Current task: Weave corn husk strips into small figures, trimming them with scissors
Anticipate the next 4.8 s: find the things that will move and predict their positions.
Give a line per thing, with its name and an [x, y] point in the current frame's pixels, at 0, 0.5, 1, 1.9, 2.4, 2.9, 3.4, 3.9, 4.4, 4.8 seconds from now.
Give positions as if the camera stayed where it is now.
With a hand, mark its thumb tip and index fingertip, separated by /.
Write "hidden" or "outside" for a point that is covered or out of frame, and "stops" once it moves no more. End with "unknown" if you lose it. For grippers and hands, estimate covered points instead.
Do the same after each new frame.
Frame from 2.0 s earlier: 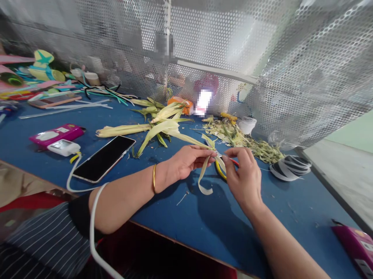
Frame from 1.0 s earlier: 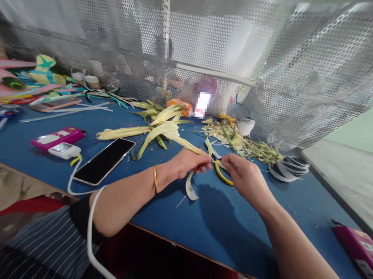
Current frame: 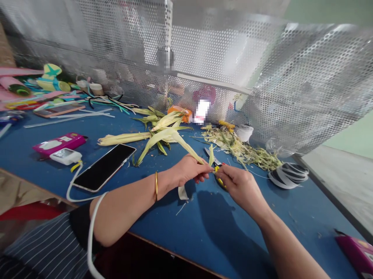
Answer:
woven corn husk strips: [212, 168] [216, 173] [217, 176] [216, 171] [211, 166] [212, 166] [218, 179] [218, 179] [212, 164] [209, 154]
left hand: [215, 169]/[209, 173] [222, 165]/[218, 179] [219, 182]/[217, 187] [222, 163]/[217, 180] [213, 165]/[210, 172] [213, 161]/[212, 169] [224, 183]/[221, 191] [227, 186]/[223, 193] [216, 162]/[216, 166] [213, 153]/[216, 155]
right hand: [218, 173]/[222, 183] [220, 164]/[218, 174] [216, 168]/[220, 176] [223, 160]/[219, 167] [212, 172]/[216, 184] [213, 174]/[218, 187] [215, 169]/[219, 177] [219, 167]/[218, 173] [212, 172]/[216, 185] [216, 172]/[214, 173]

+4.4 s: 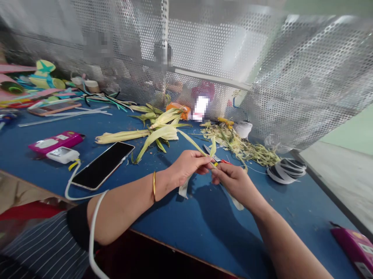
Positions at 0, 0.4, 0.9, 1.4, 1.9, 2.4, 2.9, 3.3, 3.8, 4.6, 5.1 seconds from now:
woven corn husk strips: [212, 160] [209, 151] [205, 153] [206, 151] [213, 161] [215, 162] [208, 153] [208, 158] [214, 172] [215, 164] [221, 163]
left hand: [215, 158]/[215, 163] [213, 150]/[216, 152] [211, 153]/[211, 152] [205, 148]/[212, 150] [218, 158]/[219, 163] [214, 159]/[218, 161] [208, 150]/[212, 155] [209, 157]/[211, 160] [218, 175]/[218, 181] [209, 152]/[210, 160] [213, 171]/[218, 168]
right hand: [212, 168]/[215, 182] [216, 168]/[213, 170] [200, 172]/[201, 184] [233, 156]/[229, 157] [214, 165]/[212, 166] [217, 163]/[214, 166] [213, 163]/[210, 170] [210, 167]/[213, 178] [217, 162]/[217, 168] [237, 153]/[235, 157] [231, 159]/[226, 159]

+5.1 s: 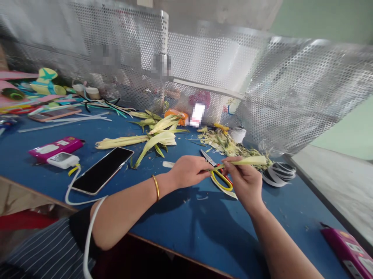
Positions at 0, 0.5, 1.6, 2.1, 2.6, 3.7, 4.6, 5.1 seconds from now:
woven corn husk strips: [217, 167] [209, 163] [198, 158] [197, 157] [205, 164] [210, 168] [200, 163] [208, 167]
left hand: [210, 174]/[214, 172] [207, 165]/[207, 172] [200, 154]/[204, 154] [200, 155]/[205, 155] [207, 157]/[212, 163] [208, 166]/[213, 170] [206, 163]/[205, 161] [211, 172]/[213, 173]
right hand: [226, 163]/[221, 163] [222, 171]/[218, 171] [204, 179]/[201, 172] [202, 179]/[195, 172] [216, 165]/[213, 170] [217, 163]/[219, 174] [203, 180]/[194, 175] [215, 166]/[216, 172]

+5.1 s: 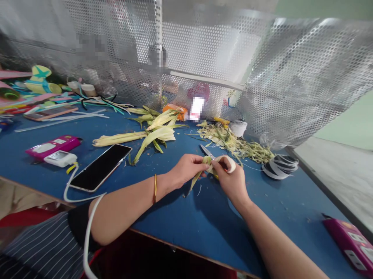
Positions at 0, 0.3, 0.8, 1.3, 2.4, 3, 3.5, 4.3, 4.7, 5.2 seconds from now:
woven corn husk strips: [207, 162] [208, 165] [203, 156] [202, 150] [206, 160] [209, 162] [209, 163] [211, 170] [215, 181] [213, 178]
left hand: [210, 166]/[213, 168] [215, 173]/[214, 171] [205, 161]/[205, 159] [204, 154]/[204, 153] [207, 162]/[206, 159] [206, 165]/[207, 162] [207, 165]/[207, 163] [209, 173]/[211, 172] [214, 189]/[211, 189] [220, 186]/[218, 194]
right hand: [214, 160]/[215, 167] [214, 162]/[216, 169] [204, 171]/[206, 176] [212, 163]/[211, 165] [211, 163]/[220, 179] [211, 164]/[221, 178] [211, 167]/[216, 179] [212, 160]/[211, 168] [227, 151]/[224, 160] [217, 158]/[213, 163]

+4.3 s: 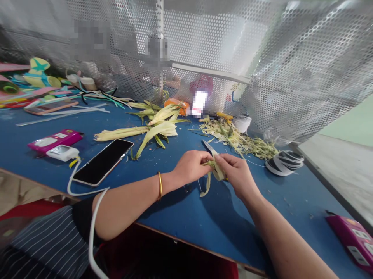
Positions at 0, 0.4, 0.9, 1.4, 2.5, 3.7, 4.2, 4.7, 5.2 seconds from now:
woven corn husk strips: [214, 165] [218, 176] [216, 174] [212, 164] [203, 150] [205, 152] [213, 163] [216, 163] [213, 176]
left hand: [212, 168]/[213, 167] [217, 184]/[214, 185] [223, 181]/[220, 189] [217, 173]/[216, 178] [212, 152]/[208, 155] [211, 157]/[203, 159] [221, 159]/[214, 170] [223, 161]/[212, 171] [226, 189]/[222, 194]
right hand: [215, 156]/[214, 164] [231, 146]/[227, 156] [220, 153]/[216, 158] [218, 157]/[217, 154] [206, 177]/[198, 178] [217, 159]/[216, 167] [213, 156]/[217, 165] [219, 152]/[222, 161] [208, 168]/[208, 168]

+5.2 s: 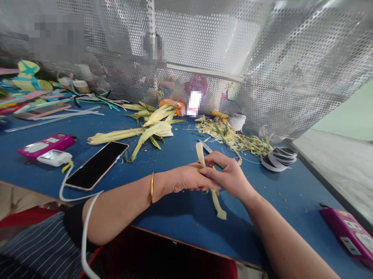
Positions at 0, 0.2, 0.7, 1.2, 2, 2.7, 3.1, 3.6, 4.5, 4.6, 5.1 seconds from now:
woven corn husk strips: [208, 175] [215, 175] [217, 184] [207, 153] [201, 147] [202, 151] [202, 153] [208, 160] [208, 159] [207, 156] [203, 157]
left hand: [221, 187]/[217, 192] [225, 175]/[216, 188] [227, 186]/[223, 197] [210, 151]/[210, 160] [209, 151]/[207, 154] [208, 156]/[203, 161] [209, 158]/[200, 159] [215, 159]/[207, 168] [217, 160]/[205, 167] [216, 154]/[203, 165] [211, 156]/[206, 166]
right hand: [203, 167]/[202, 167] [209, 157]/[214, 164] [213, 154]/[218, 163] [227, 150]/[223, 151] [205, 166]/[201, 159] [212, 162]/[220, 175] [213, 163]/[219, 175] [210, 156]/[212, 163] [197, 145]/[201, 150] [196, 141]/[202, 147] [203, 138]/[204, 144]

